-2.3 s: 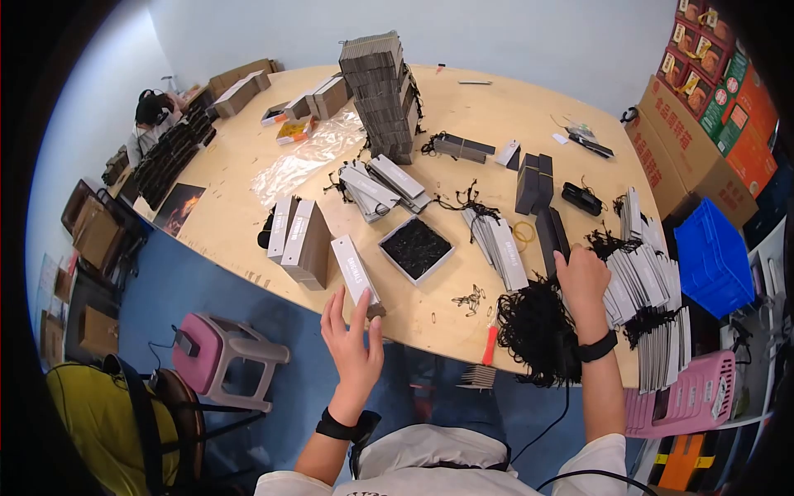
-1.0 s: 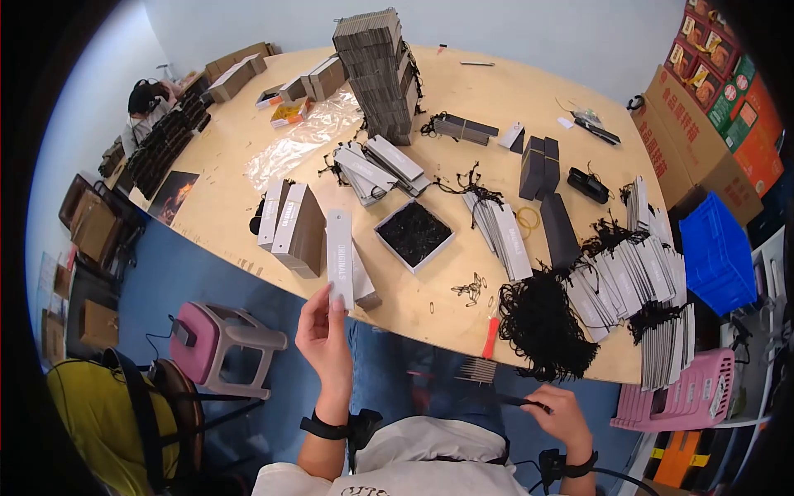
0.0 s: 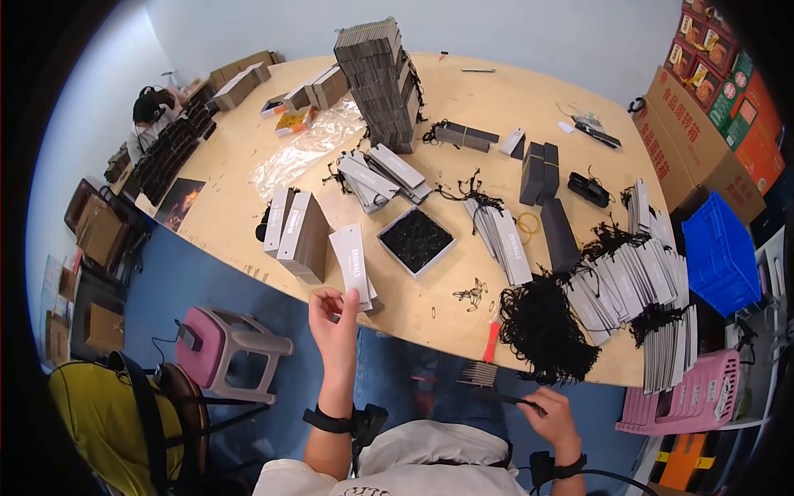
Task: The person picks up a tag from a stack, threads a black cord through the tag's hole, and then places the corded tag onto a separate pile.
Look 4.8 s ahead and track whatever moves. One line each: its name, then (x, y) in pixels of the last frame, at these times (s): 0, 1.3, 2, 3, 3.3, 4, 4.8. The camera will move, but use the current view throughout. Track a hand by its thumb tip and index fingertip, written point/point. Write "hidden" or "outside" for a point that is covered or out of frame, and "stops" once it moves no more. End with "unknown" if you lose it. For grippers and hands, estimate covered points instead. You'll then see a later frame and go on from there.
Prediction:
light gray paper tag: (354, 264) (444, 383) (470, 397) (472, 388) (479, 386) stops
black paper tag: (517, 401) (512, 394) (491, 395) (480, 390) hidden hidden hidden
left hand: (350, 289)/(342, 291) (411, 376)/(414, 373) (447, 403)/(448, 399) (462, 392)/(450, 384) (471, 388)/(460, 382) stops
right hand: (521, 405)/(525, 400) (519, 397)/(523, 395) (483, 401)/(492, 400) (485, 391)/(499, 393) stops

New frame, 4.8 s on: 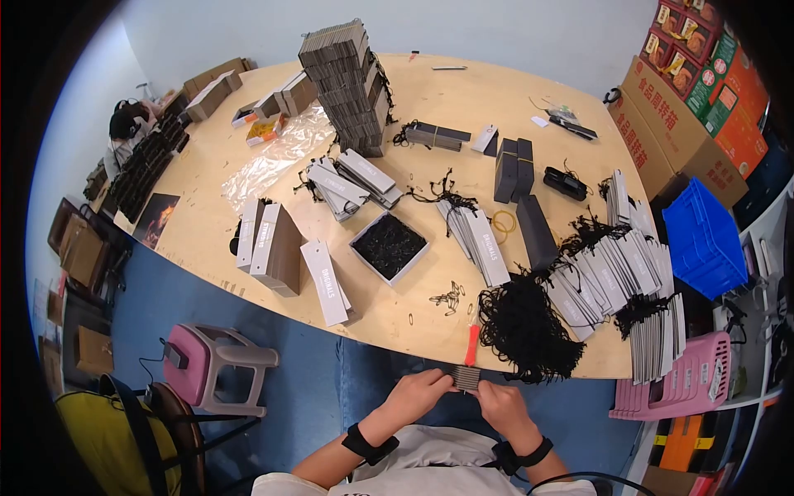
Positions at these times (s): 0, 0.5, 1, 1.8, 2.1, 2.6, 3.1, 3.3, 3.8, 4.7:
left hand: (453, 390)/(445, 386) (455, 392)/(444, 385) (444, 396)/(436, 383) (398, 362)/(398, 346) (397, 359)/(398, 346) (393, 357)/(397, 348) (394, 356)/(397, 348) (393, 356)/(397, 348) (394, 352)/(398, 346) (408, 327)/(406, 316)
right hand: (472, 392)/(484, 395) (472, 391)/(479, 383) (487, 396)/(494, 394) (484, 374)/(491, 374) (484, 374)/(492, 374) (482, 380)/(492, 377) (482, 380)/(493, 376) unknown

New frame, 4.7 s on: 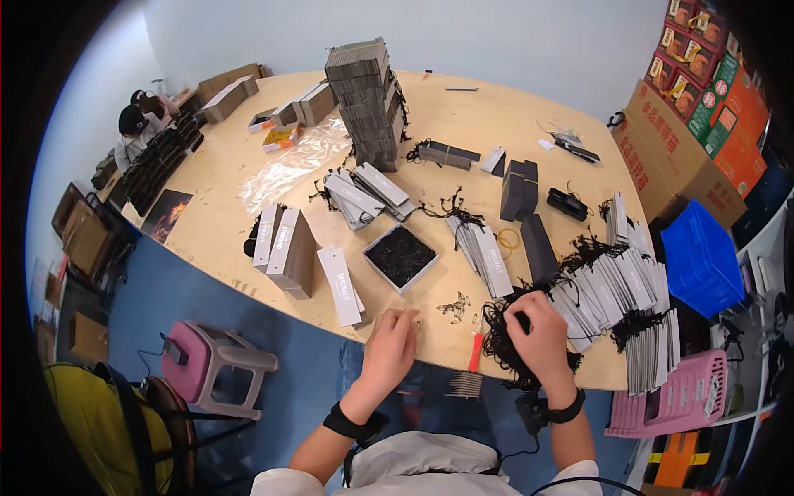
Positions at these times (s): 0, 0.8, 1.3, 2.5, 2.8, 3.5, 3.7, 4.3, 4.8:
black cord: (514, 315) (623, 321) (556, 318) (460, 359) (459, 358) (458, 361) (454, 362) (486, 350) (455, 360)
small black safety pin: (418, 324) (416, 327) (416, 327) (453, 361) (455, 361) (456, 362) (451, 363) (420, 350) hidden
left hand: (416, 332)/(415, 321) (419, 331)/(408, 326) (415, 328)/(406, 328) (448, 362)/(440, 346) (451, 365)/(439, 350) (453, 365)/(453, 359) (448, 362)/(448, 358) (414, 346)/(410, 347) (454, 373)/(457, 370)
right hand: (511, 316)/(515, 314) (689, 275)/(688, 273) (574, 317)/(574, 311) (463, 365)/(468, 361) (464, 360)/(467, 358) (460, 364)/(461, 363) (460, 369)/(463, 365) (582, 336)/(570, 337) (463, 382)/(469, 382)

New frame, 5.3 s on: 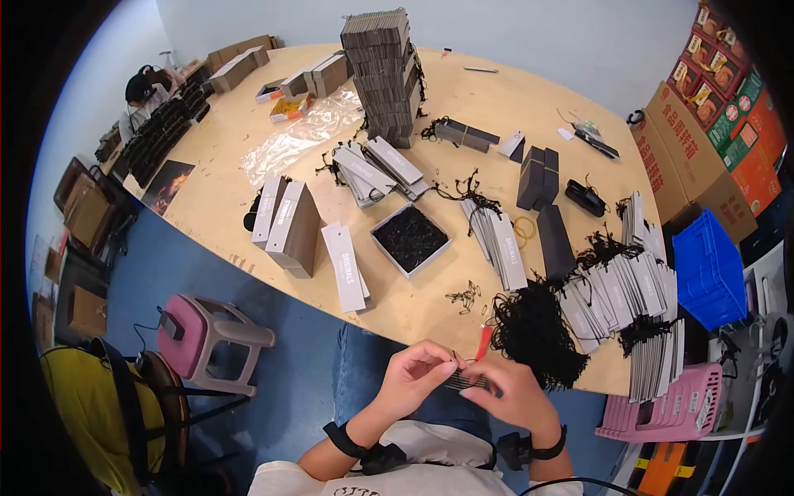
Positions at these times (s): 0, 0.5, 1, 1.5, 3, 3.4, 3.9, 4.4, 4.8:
black cord: (460, 363) (475, 371) (476, 372) (477, 385) (476, 377) (482, 368) stops
left hand: (450, 367)/(451, 363) (466, 381)/(470, 378) (468, 381)/(472, 375) (472, 389)/(477, 386) (472, 384)/(485, 368) (466, 381)/(486, 356) (471, 376)/(470, 372) (468, 365)/(467, 370) (466, 364)/(469, 369)
right hand: (470, 386)/(472, 378) (480, 380)/(482, 373) (478, 376)/(478, 373) (477, 388)/(478, 379) (486, 372)/(491, 368) (487, 374)/(490, 370) (493, 367)/(494, 366) stops

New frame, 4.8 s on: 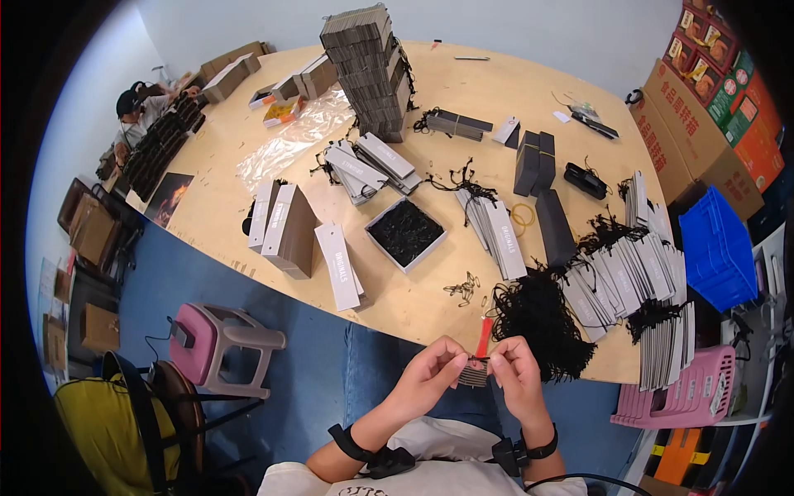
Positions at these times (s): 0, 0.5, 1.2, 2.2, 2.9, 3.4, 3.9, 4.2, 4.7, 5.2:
left hand: (464, 358)/(467, 363) (460, 354)/(463, 361) (464, 357)/(462, 360) (464, 356)/(464, 359) (468, 357)/(468, 362) (465, 351)/(470, 347) (472, 361)/(477, 361) (464, 357)/(472, 361) (457, 353)/(463, 360) (464, 355)/(474, 352)

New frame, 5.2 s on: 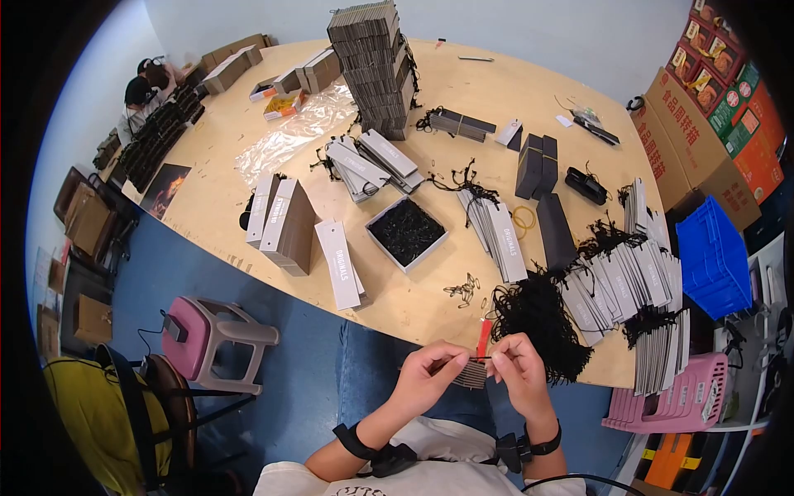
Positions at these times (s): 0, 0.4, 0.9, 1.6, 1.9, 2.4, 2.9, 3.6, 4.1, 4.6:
left hand: (465, 357)/(474, 355) (473, 367)/(479, 356) (458, 367)/(469, 359) (463, 363)/(463, 365) (461, 354)/(465, 356) (457, 348)/(467, 356) stops
right hand: (495, 354)/(495, 353) (494, 356)/(494, 355) (486, 368)/(488, 365) (491, 362)/(494, 359) (496, 350)/(497, 349) (496, 351)/(497, 347) (494, 353)/(494, 352) stops

